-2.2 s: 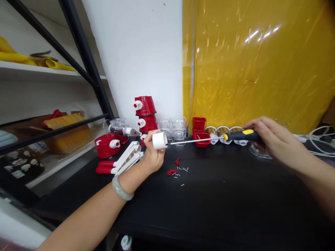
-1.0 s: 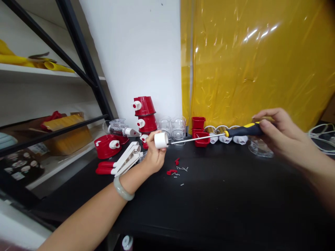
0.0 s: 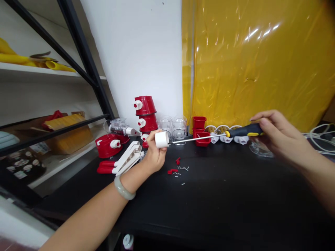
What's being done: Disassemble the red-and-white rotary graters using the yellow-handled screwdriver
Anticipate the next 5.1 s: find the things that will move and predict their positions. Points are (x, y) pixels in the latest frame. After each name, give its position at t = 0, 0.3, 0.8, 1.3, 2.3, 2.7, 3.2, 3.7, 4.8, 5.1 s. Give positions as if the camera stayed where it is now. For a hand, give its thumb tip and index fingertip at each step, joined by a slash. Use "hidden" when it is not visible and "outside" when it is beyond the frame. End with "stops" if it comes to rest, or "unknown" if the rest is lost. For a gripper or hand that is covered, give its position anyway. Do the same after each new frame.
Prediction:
white crank arm: (162, 139) (162, 140) (164, 141) (164, 141) (164, 141) (165, 141) (165, 141) (167, 143) stops
left hand: (164, 147)/(157, 131) (166, 149)/(159, 132) (167, 150)/(160, 132) (167, 149)/(161, 132) (167, 150)/(162, 133) (168, 150)/(163, 133) (168, 150)/(163, 132) stops
right hand: (256, 121)/(252, 121) (270, 117)/(256, 115) (271, 112)/(248, 125) (270, 112)/(247, 128) (261, 116)/(243, 122) (272, 117)/(255, 117) (269, 120)/(254, 120) (260, 118)/(246, 122) (253, 119)/(247, 123) (261, 125)/(256, 114)

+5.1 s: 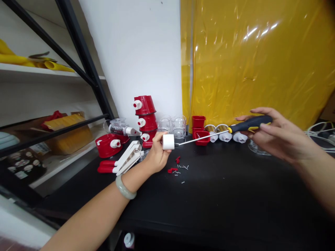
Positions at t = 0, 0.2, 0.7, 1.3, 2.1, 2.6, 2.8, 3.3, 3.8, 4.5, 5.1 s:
yellow and black screwdriver: (230, 130) (229, 138) (223, 135) (214, 154) hidden hidden hidden hidden (208, 165) stops
white crank arm: (168, 142) (169, 143) (175, 143) (173, 140) (170, 137) (171, 139) (171, 139) (166, 133) (167, 137) (172, 145) (172, 142)
right hand: (258, 123)/(254, 113) (252, 118)/(247, 121) (235, 125)/(246, 125) (224, 160)/(220, 154) (172, 144)/(173, 144) (174, 145)/(175, 146) (175, 145)/(175, 145) (179, 161)/(178, 164) (178, 138)/(178, 146) (177, 140)/(182, 148) (177, 139)/(184, 148)

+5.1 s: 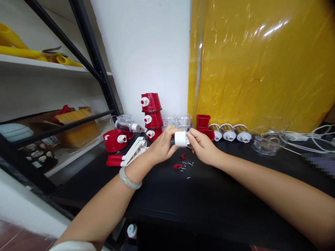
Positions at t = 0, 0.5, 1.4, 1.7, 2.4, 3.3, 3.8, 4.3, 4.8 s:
white crank arm: (181, 139) (153, 117) (135, 114) (138, 121) (162, 154) (160, 158) (159, 160) (161, 157) (164, 155)
flat white crank cover: hidden (185, 131) (152, 152) (145, 156) stops
left hand: (182, 146)/(184, 133) (158, 120)/(149, 110) (137, 111)/(134, 110) (142, 115)/(139, 115) (169, 150)/(174, 138) (170, 156)/(172, 149) (169, 162)/(173, 153) (169, 158)/(174, 138) (168, 155)/(174, 134)
right hand: (186, 136)/(191, 144) (196, 124)/(198, 137) unknown

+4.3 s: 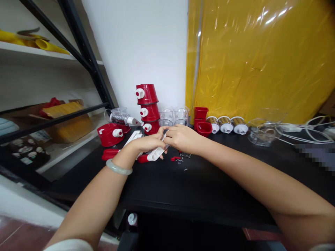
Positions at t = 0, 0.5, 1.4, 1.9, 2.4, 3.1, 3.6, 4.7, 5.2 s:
white crank arm: (158, 150) (161, 147) (162, 140) (162, 141) (162, 139) (169, 151) (120, 126) (130, 141) (128, 141)
left hand: (166, 150)/(171, 131) (165, 147)/(171, 127) (171, 136)/(169, 135) (171, 137)/(169, 137) (168, 128)/(171, 137) (183, 147)/(180, 150) (126, 128)/(126, 126) (137, 132)/(129, 136) (135, 132)/(127, 131)
right hand: (164, 145)/(166, 144) (166, 141)/(166, 142) (183, 155)/(184, 154) (180, 155)/(182, 153) (182, 129)/(175, 122) (182, 147)/(179, 141) (179, 121)/(176, 113) (183, 122)/(182, 121) (261, 48)/(255, 53)

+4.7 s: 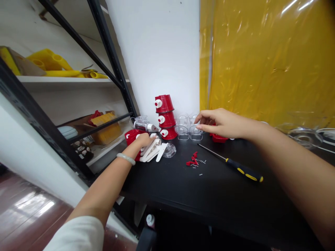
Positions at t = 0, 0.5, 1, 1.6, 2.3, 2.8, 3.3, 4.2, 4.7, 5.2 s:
yellow and black screwdriver: (228, 160) (228, 160) (228, 160) (228, 160) (224, 158) (233, 143) (239, 137) (239, 136) (239, 134) (236, 131)
clear plastic grater housing: (305, 132) (305, 132) (305, 132) (259, 129) (176, 124) (169, 123) (174, 127) (172, 127) stops
left hand: (156, 137)/(149, 140) (155, 136)/(148, 136) (152, 140)/(148, 134) (195, 160)/(190, 117) (164, 119)/(179, 120) (156, 120)/(175, 120) (160, 121)/(178, 121) (171, 129)/(173, 123) stops
right hand: (196, 128)/(195, 127) (269, 59)/(265, 62) unknown

